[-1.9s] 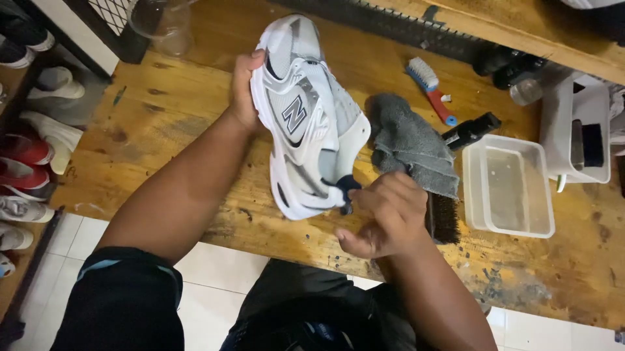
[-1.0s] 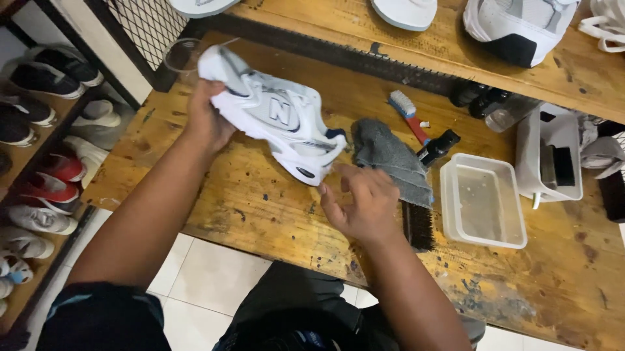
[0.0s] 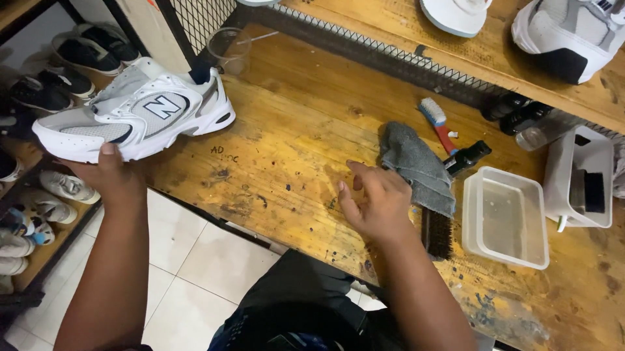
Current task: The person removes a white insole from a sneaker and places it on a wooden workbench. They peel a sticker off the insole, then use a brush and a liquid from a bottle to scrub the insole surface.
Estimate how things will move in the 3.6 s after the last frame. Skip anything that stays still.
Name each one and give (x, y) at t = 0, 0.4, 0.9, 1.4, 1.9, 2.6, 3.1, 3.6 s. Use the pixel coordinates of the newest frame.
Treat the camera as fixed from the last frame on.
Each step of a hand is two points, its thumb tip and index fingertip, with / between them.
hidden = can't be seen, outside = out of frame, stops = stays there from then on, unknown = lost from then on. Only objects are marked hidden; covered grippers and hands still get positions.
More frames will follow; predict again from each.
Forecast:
white New Balance sneaker without laces: (140, 114) (148, 126) (163, 143) (171, 141) (174, 141) (176, 143) (183, 127) (183, 127)
left hand: (106, 145)/(56, 127) (131, 166)/(84, 132) (157, 187)/(127, 161) (171, 183)/(154, 163) (160, 198)/(110, 177) (163, 201)/(106, 165) (176, 185)/(116, 155) (155, 192)/(91, 173)
right hand: (344, 182)/(348, 167) (340, 184)/(343, 169) (336, 186)/(341, 170) (330, 194)/(332, 177) (329, 197)/(330, 179) (331, 198)/(333, 178) (328, 196)/(328, 179) (323, 200)/(329, 182)

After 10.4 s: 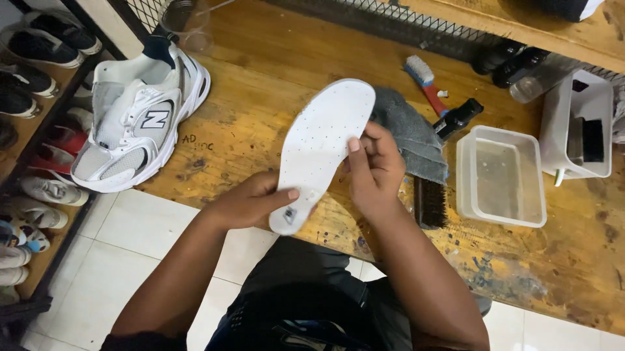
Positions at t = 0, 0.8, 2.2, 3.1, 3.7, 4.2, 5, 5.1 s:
white perforated insole: (320, 151) (359, 102) (356, 111) (351, 105) (359, 113) stops
left hand: (299, 190)/(313, 195) (343, 108)/(332, 125) (338, 119)/(329, 138) (334, 112)/(326, 133) (345, 118)/(337, 134) (345, 122)/(339, 136) stops
right hand: (356, 143)/(356, 122) (368, 129)/(363, 100) (383, 121)/(385, 124) (376, 124)/(387, 118) (357, 127)/(361, 117) (355, 130)/(362, 118) (352, 130)/(359, 118) (351, 131)/(356, 123)

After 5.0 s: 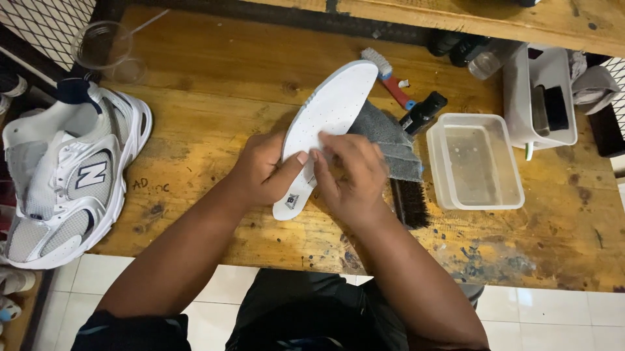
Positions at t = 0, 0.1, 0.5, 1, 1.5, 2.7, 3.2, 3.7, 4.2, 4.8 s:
white perforated insole: (318, 134) (320, 134) (320, 134) (320, 135) (318, 135) (321, 141) (320, 140) (316, 134) (304, 118) (292, 109)
left hand: (305, 148)/(300, 162) (304, 146)/(299, 161) (305, 144)/(301, 156) (307, 148)/(301, 163) (304, 148)/(298, 162) (305, 153)/(303, 168) (305, 149)/(299, 165) (299, 140)/(291, 160) (285, 127)/(277, 149) (277, 118)/(274, 138)
right hand: (317, 149)/(322, 136) (316, 150)/(319, 142) (317, 150)/(322, 137) (317, 151)/(320, 144) (317, 150)/(322, 142) (330, 144)/(331, 146) (341, 148)/(341, 154) (345, 151)/(346, 155) (355, 151)/(353, 145) (323, 146)/(326, 133)

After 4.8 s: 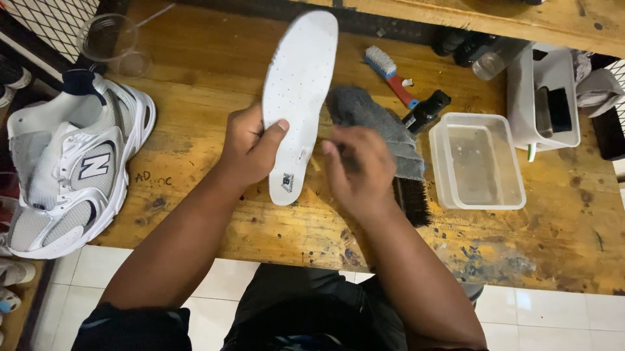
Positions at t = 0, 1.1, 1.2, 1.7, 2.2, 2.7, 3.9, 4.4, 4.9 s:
white perforated insole: (296, 105) (280, 97) (282, 98) (283, 98) (283, 101) (286, 105) stops
left hand: (281, 114)/(277, 135) (267, 111)/(269, 123) (269, 109)/(272, 121) (269, 111)/(271, 122) (267, 111)/(270, 122) (272, 112)/(275, 121) stops
right hand: (326, 143)/(329, 131) (298, 154)/(299, 151) (300, 155)/(301, 154) (297, 155)/(299, 155) (297, 158)/(298, 158) (300, 162)/(303, 162) (302, 158)/(305, 158) (296, 160)/(301, 160) (304, 157)/(305, 158)

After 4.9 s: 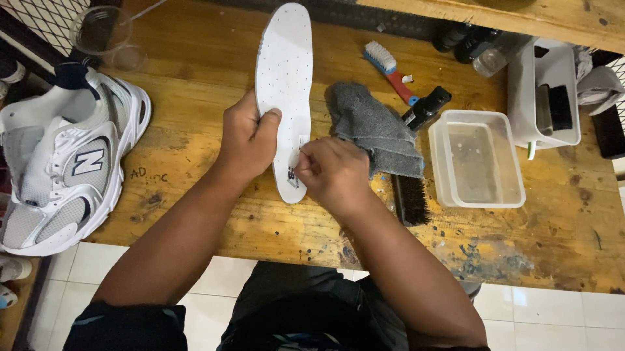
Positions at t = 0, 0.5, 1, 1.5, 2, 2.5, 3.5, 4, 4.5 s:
left hand: (271, 108)/(275, 118) (267, 106)/(273, 116) (261, 105)/(269, 111) (264, 109)/(271, 115) (263, 107)/(271, 113) (263, 104)/(270, 106) (267, 106)/(274, 109) (267, 105)/(274, 107) (268, 104)/(274, 101)
right hand: (303, 154)/(304, 154) (308, 154)/(306, 153) (293, 154)/(300, 140) (305, 147)/(306, 149) (314, 144)/(313, 147) (320, 141)/(316, 147) (304, 144)/(306, 145) (316, 139)/(316, 144) (323, 141)/(319, 146)

